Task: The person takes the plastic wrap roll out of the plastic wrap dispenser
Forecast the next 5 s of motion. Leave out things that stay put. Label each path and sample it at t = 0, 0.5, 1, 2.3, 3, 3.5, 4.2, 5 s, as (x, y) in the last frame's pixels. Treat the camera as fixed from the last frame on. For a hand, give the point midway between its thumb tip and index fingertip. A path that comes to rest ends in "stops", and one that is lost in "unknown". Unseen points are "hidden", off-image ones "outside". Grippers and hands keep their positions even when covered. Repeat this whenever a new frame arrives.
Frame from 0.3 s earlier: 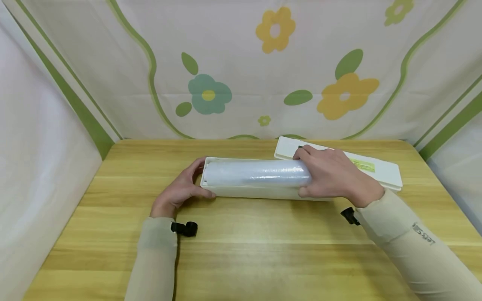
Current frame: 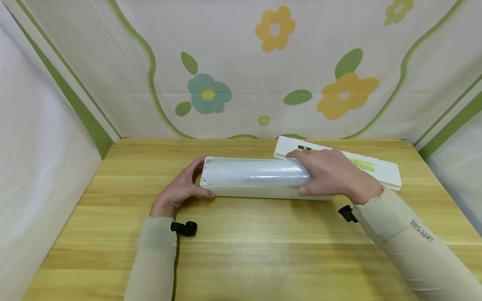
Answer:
plastic wrap roll: (271, 173) (272, 173) (272, 173) (276, 166) (281, 173) (292, 179) (305, 190) (316, 199)
right hand: (297, 174) (288, 181) (290, 180) (294, 174) (301, 178) (315, 184) (329, 194) (340, 203)

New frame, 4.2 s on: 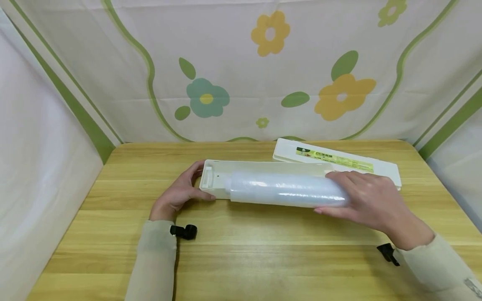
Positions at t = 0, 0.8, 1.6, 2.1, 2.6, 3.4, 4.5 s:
plastic wrap roll: (303, 191) (314, 200) (324, 208) (329, 212) (335, 212) (342, 212) (344, 211)
right hand: (326, 195) (338, 204) (344, 215) (348, 218) (358, 220) (365, 217) (365, 215)

